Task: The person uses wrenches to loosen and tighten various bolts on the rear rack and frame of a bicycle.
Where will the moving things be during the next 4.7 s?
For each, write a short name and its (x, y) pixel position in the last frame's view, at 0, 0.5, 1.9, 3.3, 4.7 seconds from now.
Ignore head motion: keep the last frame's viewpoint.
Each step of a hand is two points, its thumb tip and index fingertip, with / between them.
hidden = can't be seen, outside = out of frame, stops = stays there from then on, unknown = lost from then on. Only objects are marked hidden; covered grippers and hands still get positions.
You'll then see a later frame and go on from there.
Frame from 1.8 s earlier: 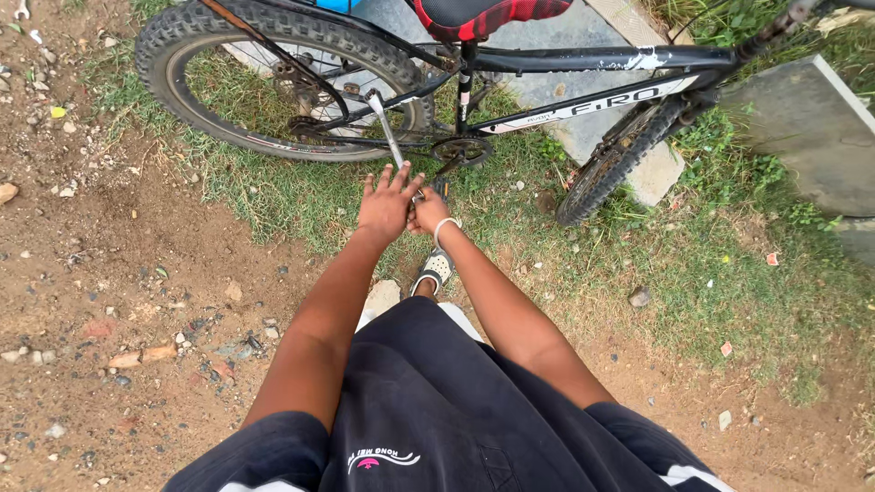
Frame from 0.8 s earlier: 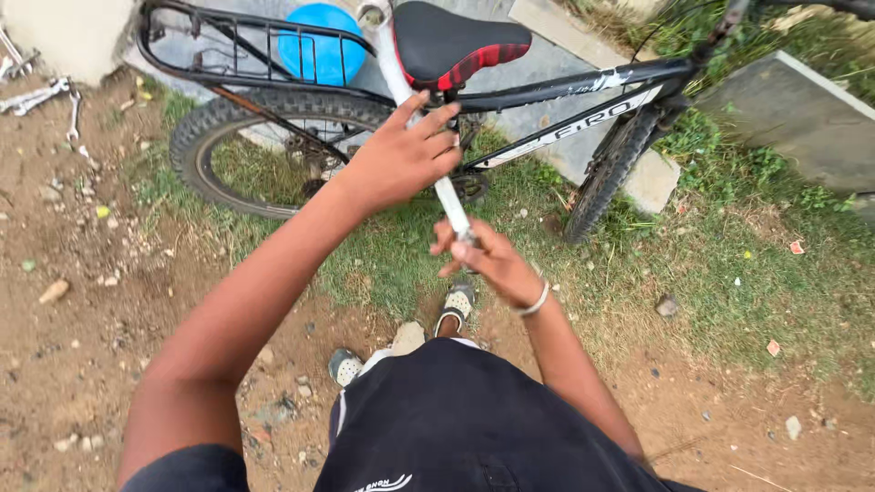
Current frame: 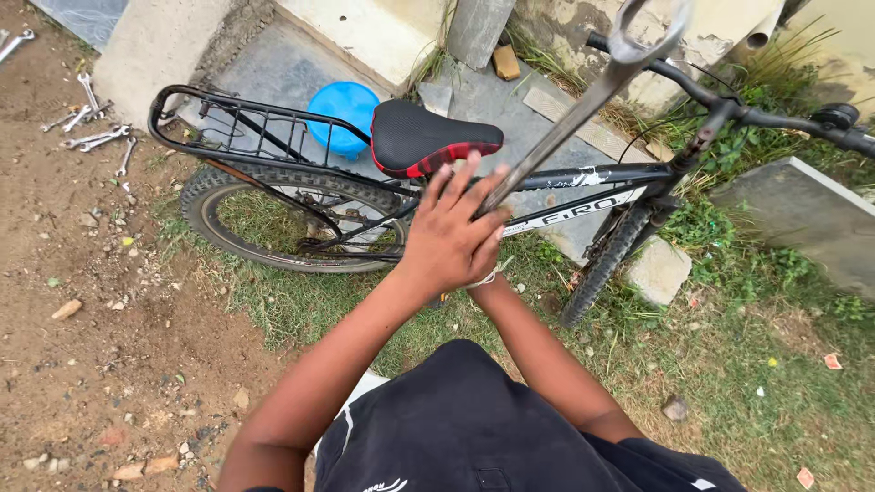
long silver ring wrench: (547, 144) (551, 106) (467, 94) (449, 109) (398, 217)
left hand: (489, 234)/(493, 211) (470, 199)/(488, 160) (455, 169)/(464, 148) (455, 182)/(470, 169) (405, 234)/(408, 236)
right hand: (437, 231)/(445, 201) (501, 161)/(513, 172) (436, 223)/(432, 220) (438, 226)/(442, 213) (424, 204)/(432, 195)

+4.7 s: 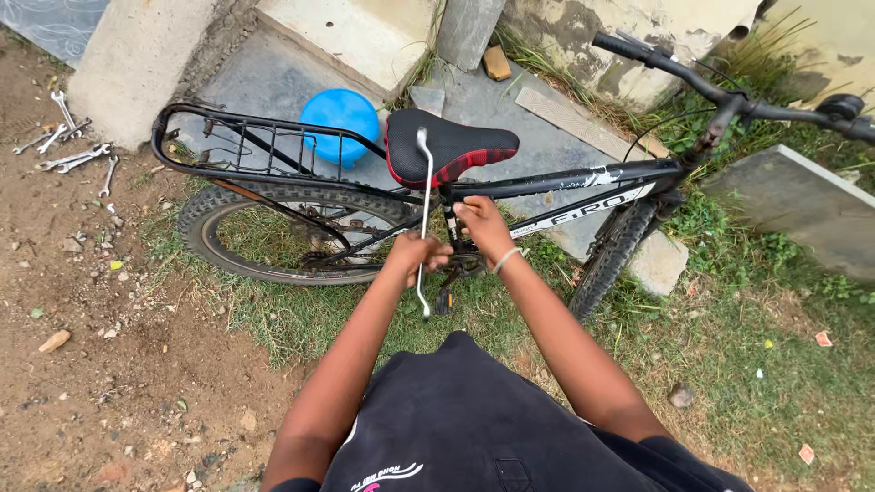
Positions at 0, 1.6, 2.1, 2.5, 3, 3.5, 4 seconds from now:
long silver ring wrench: (425, 223) (437, 160) (431, 158) (516, 191) (527, 252) (527, 239) (480, 294)
right hand: (455, 209)/(461, 199) (468, 190)/(474, 176) (479, 178)/(476, 169) (520, 224)/(527, 225) (539, 281)/(538, 283) (544, 266)/(542, 267) (487, 276)/(483, 274)

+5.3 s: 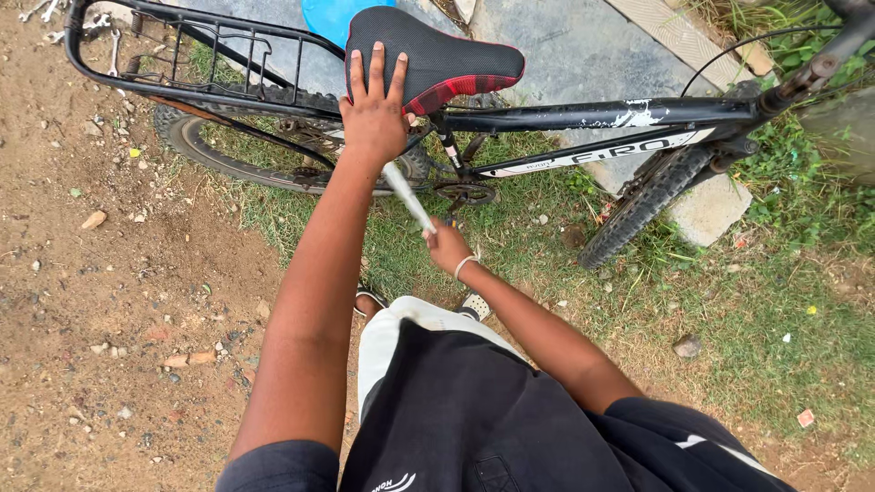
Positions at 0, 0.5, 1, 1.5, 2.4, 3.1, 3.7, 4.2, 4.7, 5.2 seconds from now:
long silver ring wrench: (409, 198) (428, 188) (424, 189) (411, 192) (417, 185) (436, 223) (424, 195) (413, 206) (421, 201) (416, 194)
right hand: (429, 233)/(429, 226) (441, 233)/(442, 226) (432, 227)/(436, 225) (414, 204)/(411, 210) (417, 184)/(428, 188) (436, 246)/(430, 245) (421, 207)/(422, 211) (410, 234)/(409, 223) (418, 228)/(417, 225) (422, 214)/(426, 225)

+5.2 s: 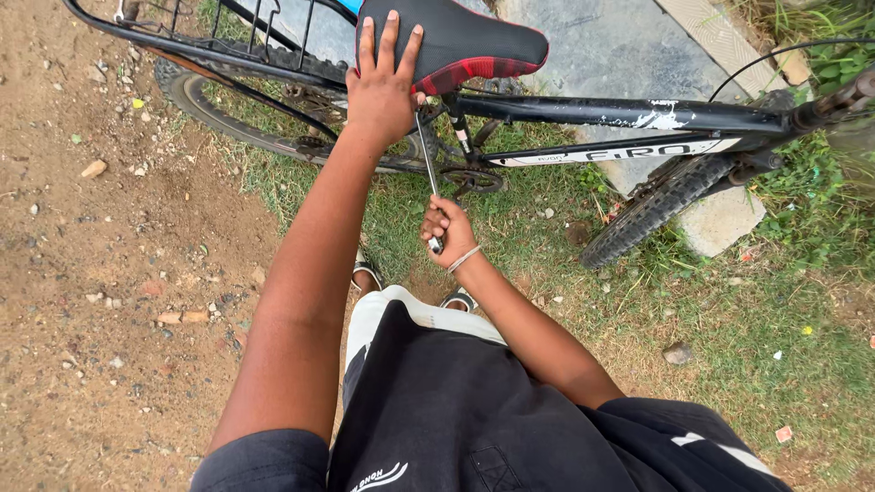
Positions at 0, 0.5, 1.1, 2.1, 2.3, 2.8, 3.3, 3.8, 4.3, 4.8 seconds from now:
long silver ring wrench: (431, 175) (433, 160) (444, 157) (446, 195) (446, 198) (440, 181) (449, 200) (414, 191) (349, 185) (401, 175)
left hand: (418, 96)/(417, 27) (416, 95)/(412, 27) (418, 98)/(415, 30) (433, 193)/(432, 157) (430, 200)/(439, 166) (443, 168)/(448, 167) (426, 143)/(430, 131) (426, 227)/(430, 231) (363, 189)/(371, 197) (411, 217)/(418, 199)
right hand: (435, 197)/(437, 208) (430, 169)/(448, 183) (457, 166)/(461, 175) (442, 223)/(451, 232) (445, 226)/(455, 236) (438, 213)/(440, 218) (452, 237)/(456, 246) (428, 243)/(432, 241) (355, 226)/(368, 214) (398, 222)/(404, 214)

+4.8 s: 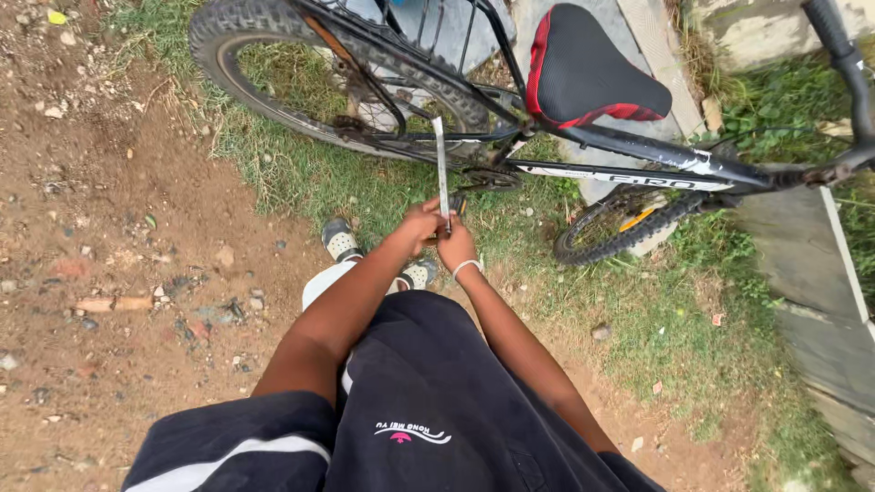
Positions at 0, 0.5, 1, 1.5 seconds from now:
long silver ring wrench: (443, 175) (443, 172) (441, 166) (435, 157)
left hand: (447, 218)/(449, 200) (450, 213)/(445, 199) (450, 205)/(445, 192) (433, 179)/(440, 168)
right hand: (441, 224)/(443, 216) (447, 218)/(442, 214) (443, 211)/(438, 206) (422, 186)/(420, 186)

